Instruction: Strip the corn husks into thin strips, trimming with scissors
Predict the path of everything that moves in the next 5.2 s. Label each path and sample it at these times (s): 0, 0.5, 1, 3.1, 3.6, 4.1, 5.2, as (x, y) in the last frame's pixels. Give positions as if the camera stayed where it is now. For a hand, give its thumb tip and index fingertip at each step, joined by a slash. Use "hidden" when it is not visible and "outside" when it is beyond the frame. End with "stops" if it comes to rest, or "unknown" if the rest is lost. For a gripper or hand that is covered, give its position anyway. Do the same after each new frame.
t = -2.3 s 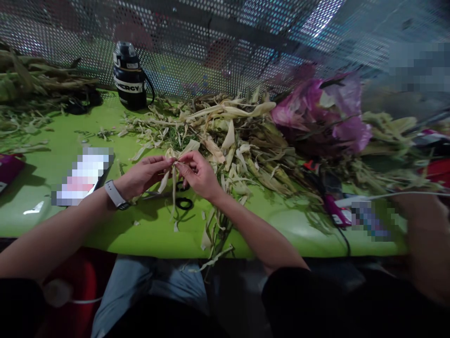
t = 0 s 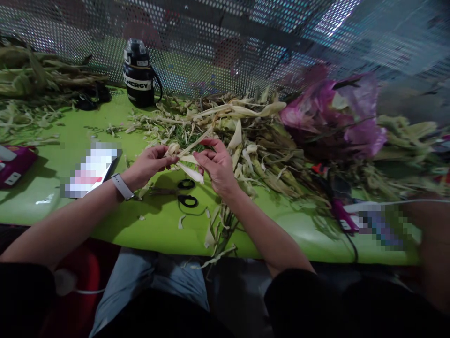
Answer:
pale corn husk piece: (179, 158) (176, 156) (182, 158) (186, 168) (189, 185) (194, 198) (178, 157)
right hand: (195, 153)/(203, 145) (201, 148)/(207, 150) (198, 152)/(197, 154) (182, 167)/(192, 158) (182, 166)/(188, 169) (197, 146)/(199, 155) (197, 157)/(194, 153)

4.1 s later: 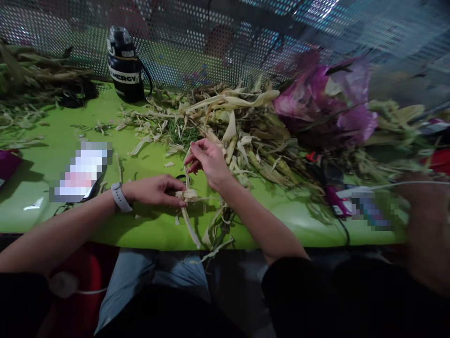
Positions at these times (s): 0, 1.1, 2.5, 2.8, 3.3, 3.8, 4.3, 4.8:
pale corn husk piece: (188, 194) (170, 154) (168, 151) (165, 152) (164, 147) (172, 168) (175, 166) (171, 159)
left hand: (186, 209)/(189, 209) (179, 159)/(178, 162) (175, 156)/(174, 154) (175, 159)/(172, 163) (170, 148)/(168, 159) (182, 175)/(173, 185) (183, 164)/(183, 178) (178, 156)/(175, 170)
right hand: (189, 141)/(192, 150) (190, 153)/(187, 148) (179, 164)/(177, 154) (180, 166)/(182, 168) (186, 166)/(186, 163) (159, 156)/(158, 161) (169, 147)/(177, 159) (175, 144)/(181, 150)

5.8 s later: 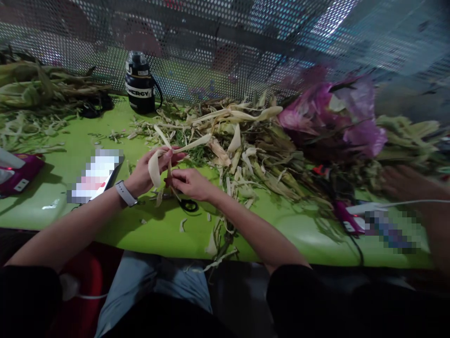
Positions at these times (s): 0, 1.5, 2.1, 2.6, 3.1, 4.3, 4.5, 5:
pale corn husk piece: (169, 154) (176, 160) (179, 165) (176, 154) (172, 155) (162, 151) (157, 146) (152, 133)
left hand: (176, 151)/(179, 150) (180, 168)/(181, 161) (184, 168)/(185, 165) (179, 155)/(180, 156) (181, 158)/(176, 162) (170, 147)/(166, 155) (160, 141)/(158, 145) (149, 128)/(149, 136)
right hand: (168, 181)/(169, 188) (163, 178)/(173, 186) (160, 186)/(172, 196) (180, 161)/(184, 169) (179, 164)/(184, 171) (178, 169)/(177, 171) (184, 164)/(182, 167) (221, 140)/(223, 133)

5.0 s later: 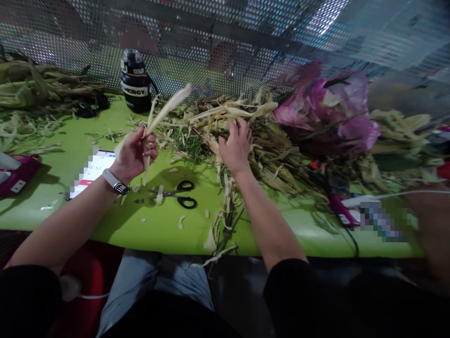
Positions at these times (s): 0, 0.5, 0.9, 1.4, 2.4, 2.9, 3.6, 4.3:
pale corn husk piece: (148, 131) (172, 151) (167, 149) (171, 155) (166, 145) (166, 148) (173, 150) (175, 159)
left hand: (145, 126)/(145, 134) (174, 153)/(176, 151) (170, 146)/(168, 147) (174, 155)/(171, 153) (171, 153)/(167, 144) (172, 153)/(172, 146) (164, 145)/(169, 145) (179, 163)/(177, 163)
right hand: (218, 137)/(220, 130) (186, 147)/(188, 164) (185, 146)/(187, 162) (176, 159)/(177, 170) (163, 176)/(170, 177) (175, 174)/(180, 174) (189, 165)/(187, 171) (177, 181)/(174, 175)

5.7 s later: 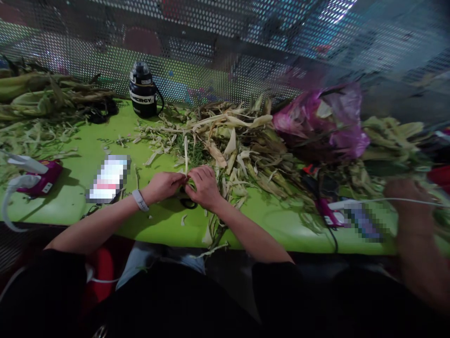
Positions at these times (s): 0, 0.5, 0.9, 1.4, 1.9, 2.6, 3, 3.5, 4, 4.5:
pale corn husk piece: (186, 172) (186, 171) (188, 173) (187, 170) (182, 163) (172, 159) (179, 164) (185, 166) stops
left hand: (184, 180)/(183, 186) (186, 182)/(184, 181) (186, 179)/(186, 180) (189, 174)/(182, 183) (182, 165)/(183, 165) (178, 163)/(179, 163) (180, 170)/(177, 176) (188, 173)/(190, 176) (189, 174)/(191, 174) (189, 178)/(191, 175)
right hand: (185, 184)/(185, 177) (186, 182)/(186, 181) (186, 181)/(187, 183) (189, 177)/(189, 173) (178, 191)/(183, 185) (185, 181)/(183, 179) (185, 185)/(183, 181) (192, 176)/(195, 175) (190, 178)/(193, 176) (192, 174)/(197, 173)

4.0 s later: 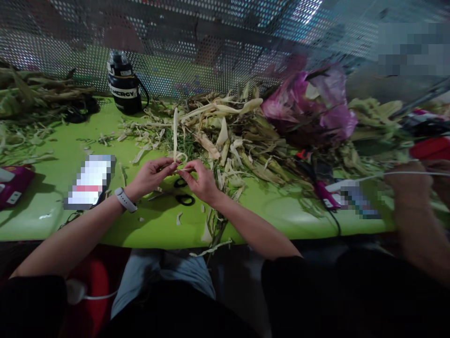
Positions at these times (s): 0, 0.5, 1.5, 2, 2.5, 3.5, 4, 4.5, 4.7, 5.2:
pale corn husk piece: (176, 158) (175, 160) (180, 163) (179, 164) (181, 165) (170, 159) (175, 168) (174, 168) (174, 164) (173, 164)
left hand: (178, 168)/(181, 168) (178, 171)/(181, 170) (173, 173)/(176, 167) (180, 175)/(177, 170) (180, 172)/(181, 161) (170, 164)/(166, 139) (178, 182)/(181, 145) (175, 179)/(176, 143) (176, 173)/(170, 135) (177, 170)/(171, 159)

